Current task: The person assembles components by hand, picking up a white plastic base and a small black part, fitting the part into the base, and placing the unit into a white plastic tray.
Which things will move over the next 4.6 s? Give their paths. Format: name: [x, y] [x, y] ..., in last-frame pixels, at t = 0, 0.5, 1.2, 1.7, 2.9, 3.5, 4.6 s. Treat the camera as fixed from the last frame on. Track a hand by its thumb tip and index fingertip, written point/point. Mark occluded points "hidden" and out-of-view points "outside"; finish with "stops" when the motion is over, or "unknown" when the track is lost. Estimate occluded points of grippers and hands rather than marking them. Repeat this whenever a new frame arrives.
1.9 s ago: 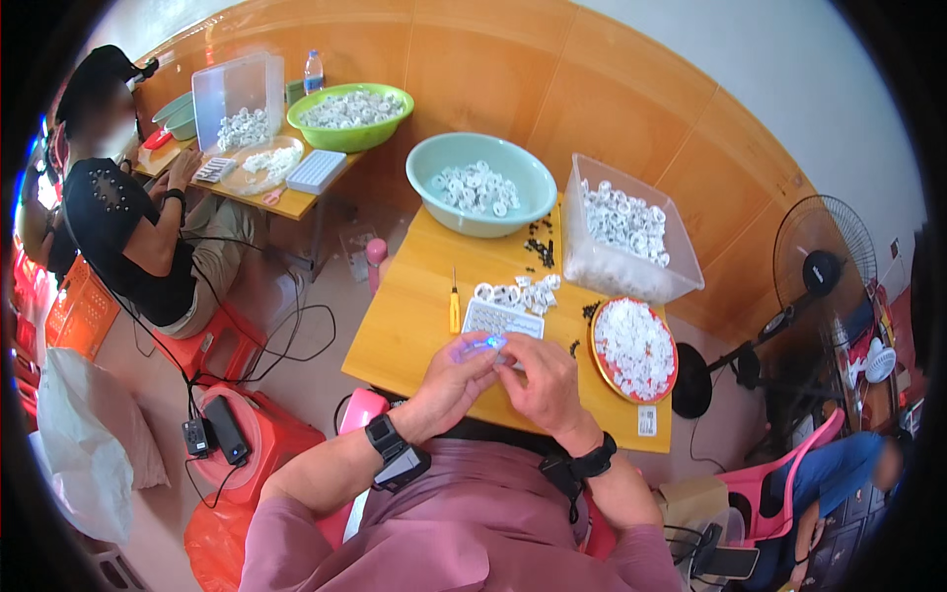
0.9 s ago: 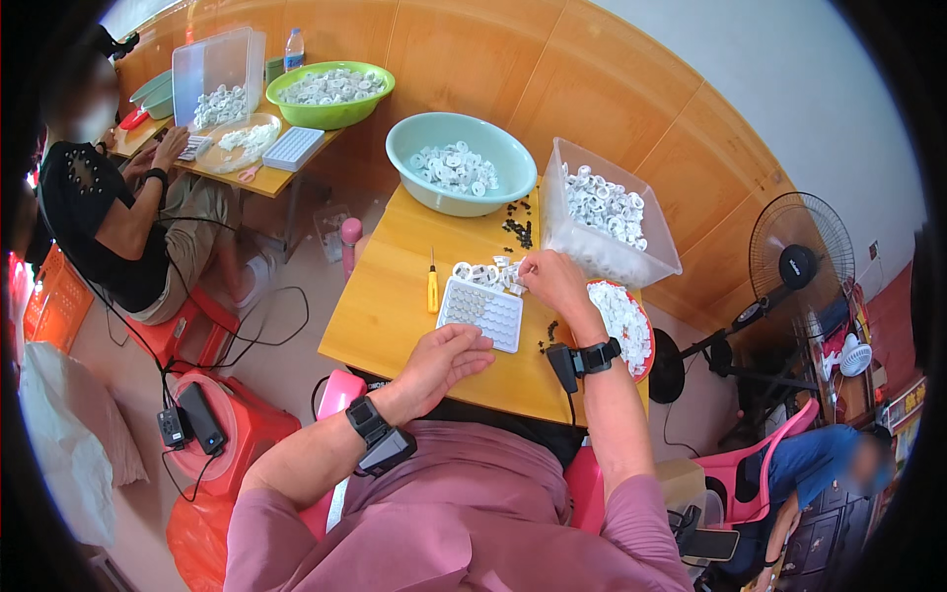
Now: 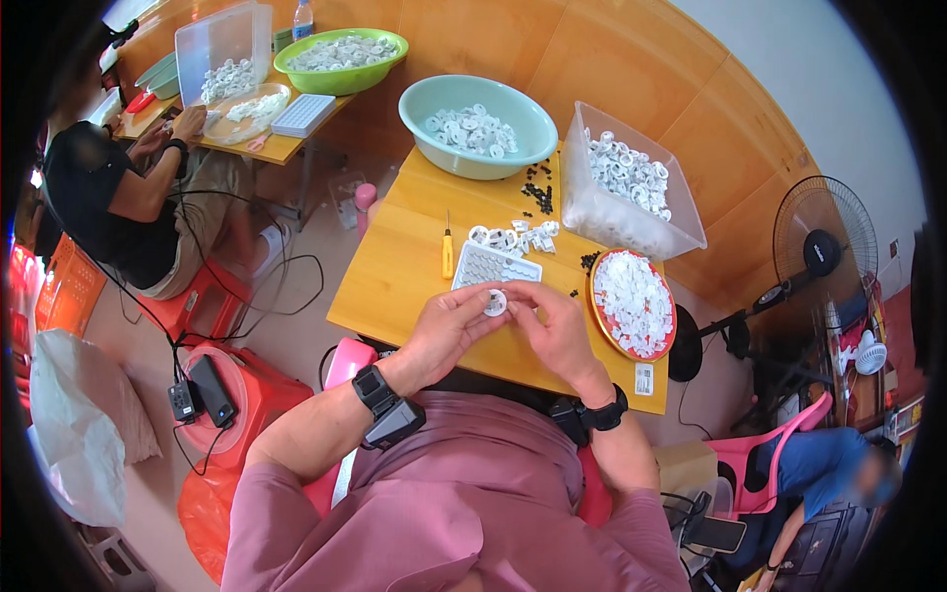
white round LED housing: [494, 303] [504, 304] [472, 275] [483, 284] [491, 296] hidden [487, 291]
left hand: [483, 291]/[502, 289] [488, 297]/[504, 290] [456, 272]/[470, 262] [469, 281]/[485, 272] [477, 291]/[495, 283] unknown
right hand: [517, 306]/[508, 292] [522, 295]/[517, 282] [503, 306]/[511, 272] [528, 285]/[525, 282] [506, 299]/[505, 296] [503, 303]/[505, 299] [517, 295]/[515, 293]

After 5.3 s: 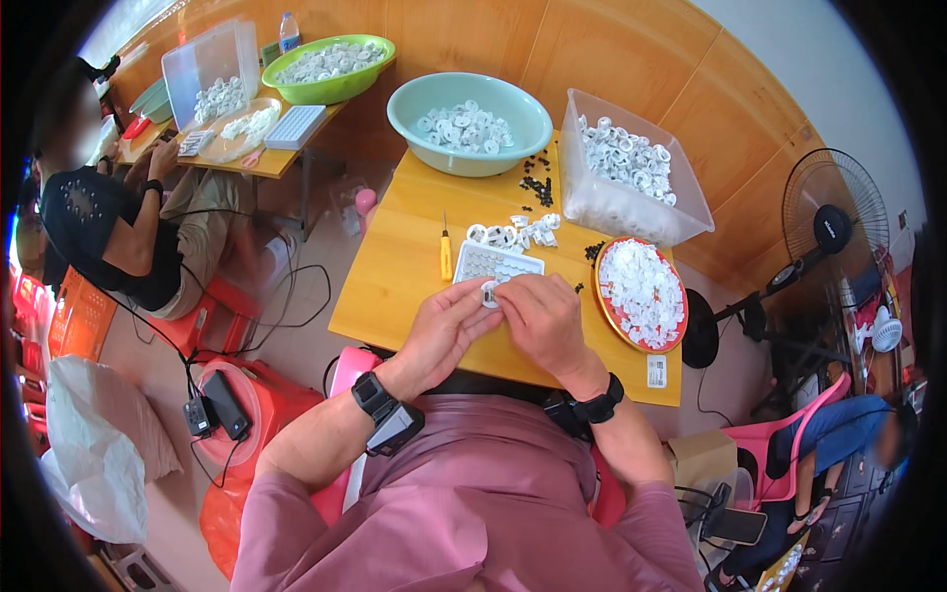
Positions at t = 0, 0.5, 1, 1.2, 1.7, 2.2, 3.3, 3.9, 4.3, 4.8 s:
small white plastic cover: hidden hidden hidden hidden hidden hidden [608, 295] [553, 291] [538, 293] [506, 297]
right hand: [506, 297]/[508, 295] [505, 294]/[506, 287] [502, 296]/[511, 292] [503, 297]/[509, 292] [498, 297]/[499, 291] [509, 291]/[505, 292] [623, 309]/[620, 301] [562, 300]/[556, 287] [542, 299]/[539, 295] [513, 300]/[513, 293]

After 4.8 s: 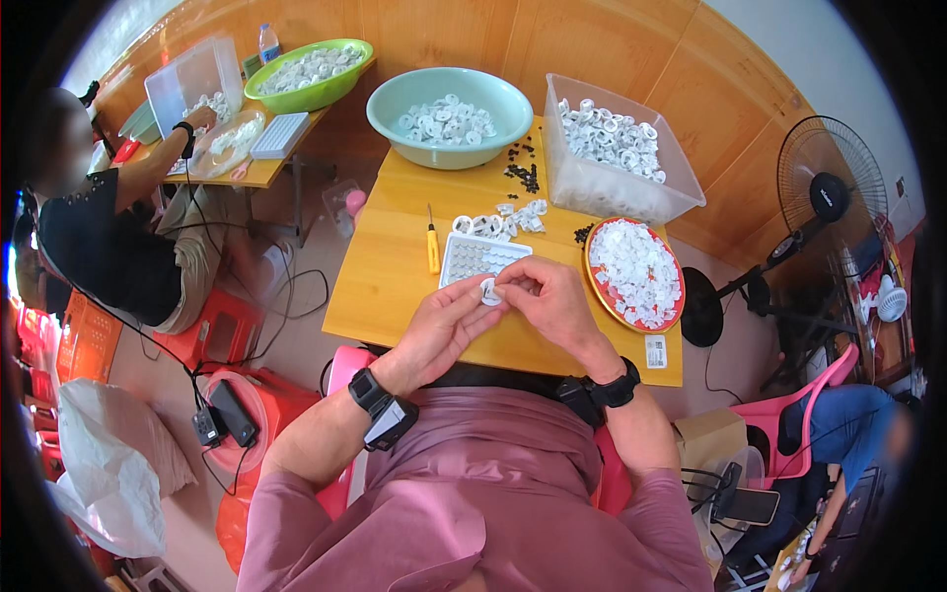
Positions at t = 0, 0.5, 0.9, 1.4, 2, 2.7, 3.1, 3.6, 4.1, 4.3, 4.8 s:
white round LED housing: [491, 292] [490, 292] [486, 296] [483, 298] [488, 298] [480, 294] [481, 291] [485, 294] [484, 291] [453, 257] [392, 240]
small white plastic cover: [494, 287] [490, 288] [486, 291] [483, 295] hidden hidden hidden hidden hidden [453, 257] [392, 240]
left hand: [475, 288]/[494, 279] [480, 291]/[489, 276] [482, 294]/[486, 282] [479, 292]/[483, 286] [472, 286]/[486, 282] [475, 292]/[481, 277] [477, 291]/[476, 271] [474, 287]/[486, 279] [475, 288]/[480, 277] [442, 264]/[449, 246] [380, 243]/[388, 225]
right hand: [502, 289]/[502, 283] [500, 292]/[502, 278] [497, 296]/[492, 288] [492, 296]/[495, 289] [497, 302]/[491, 284] [496, 299]/[494, 287] [496, 298]/[496, 289] [493, 298]/[492, 283] [493, 301]/[493, 286] [497, 266]/[500, 247] [427, 240]/[433, 232]

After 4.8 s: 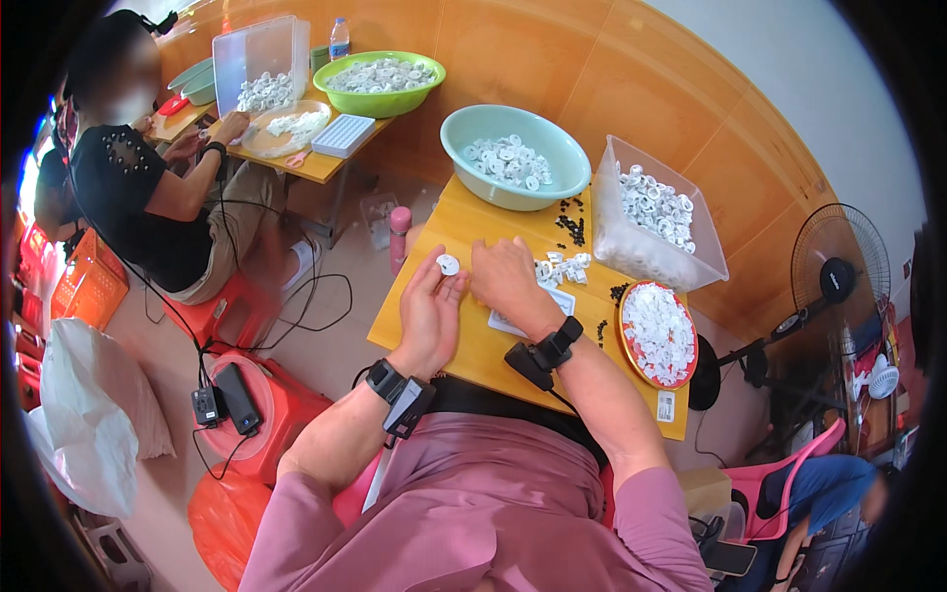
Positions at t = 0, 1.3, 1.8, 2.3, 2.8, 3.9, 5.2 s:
white round LED housing: [447, 265] [470, 272] [466, 271] [464, 270] [462, 269] [458, 267] [430, 255]
small white plastic cover: [447, 265] [470, 272] [466, 271] [464, 270] [462, 269] [458, 267] hidden
yellow screwdriver: hidden [485, 299] [478, 297] [474, 296] [474, 295] hidden [468, 268]
left hand: [436, 265]/[444, 249] [454, 265]/[469, 253] [450, 264]/[464, 255] [449, 264]/[463, 255] [446, 263]/[460, 253] [444, 263]/[454, 255] [444, 258]/[437, 242]
right hand: [477, 271]/[483, 264] [491, 329]/[488, 288] [482, 324]/[477, 287] [479, 324]/[474, 288] [478, 322]/[474, 289] [473, 316]/[467, 291] [476, 270]/[477, 269]

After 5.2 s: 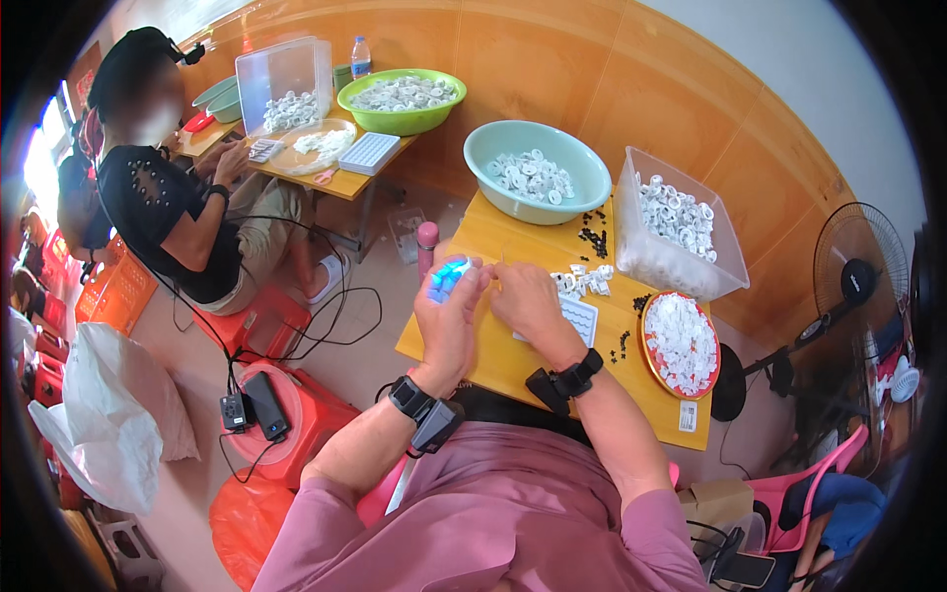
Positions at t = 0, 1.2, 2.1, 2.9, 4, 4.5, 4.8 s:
white round LED housing: [457, 268] [532, 301] [529, 304] [558, 324] hidden hidden hidden
white round LED housing: hidden hidden hidden hidden [606, 296] [571, 327] [559, 341]
yellow screwdriver: [494, 281] [514, 289] stops
left hand: [470, 271]/[464, 256] [525, 305]/[523, 279] [517, 303]/[527, 289] [536, 320]/[546, 311] [535, 324]/[542, 340] [536, 321]/[552, 312] [541, 332]/[556, 324]
right hand: [502, 283]/[503, 282] [535, 319]/[542, 306] [535, 323]/[538, 311] [569, 307]/[569, 307] [614, 298]/[612, 288] [591, 344]/[589, 338] [580, 357]/[577, 346]

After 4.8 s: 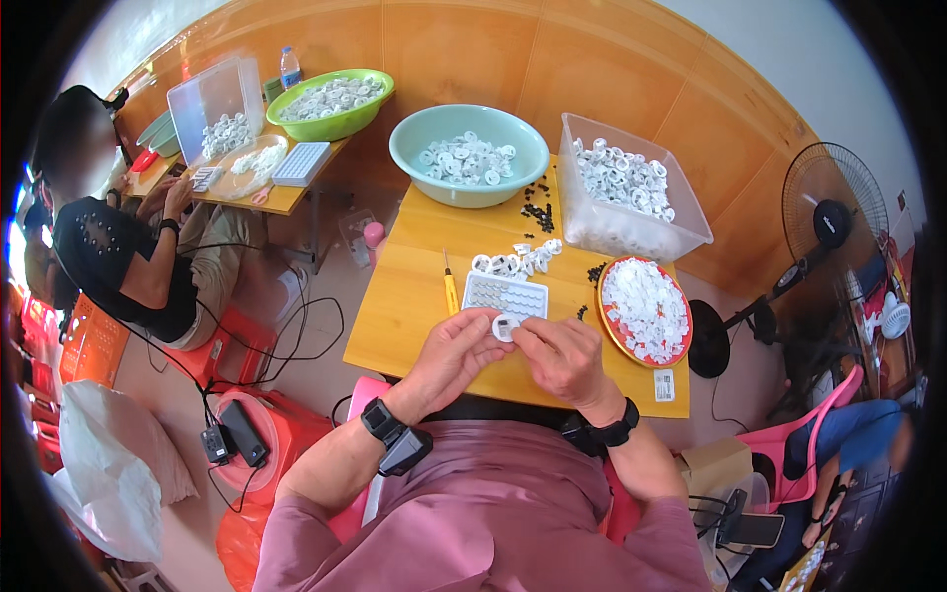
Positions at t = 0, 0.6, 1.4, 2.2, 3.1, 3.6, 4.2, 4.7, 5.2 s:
white round LED housing: [505, 327] [504, 333] [442, 280] [479, 307] [501, 323] [499, 321] [480, 306] [493, 315] [501, 322]
left hand: [485, 320]/[502, 309] [488, 326]/[501, 318] [427, 282]/[436, 269] [463, 305]/[480, 294] [491, 325]/[503, 310] [489, 322]/[502, 310] [464, 304]/[479, 293] [478, 313]/[492, 301] [487, 320]/[502, 308]
right hand: [530, 341]/[523, 331] [522, 329]/[518, 321] [532, 322]/[527, 304] [525, 310]/[520, 303] [516, 329]/[517, 324] [517, 332]/[513, 326] [525, 323]/[515, 314] stops

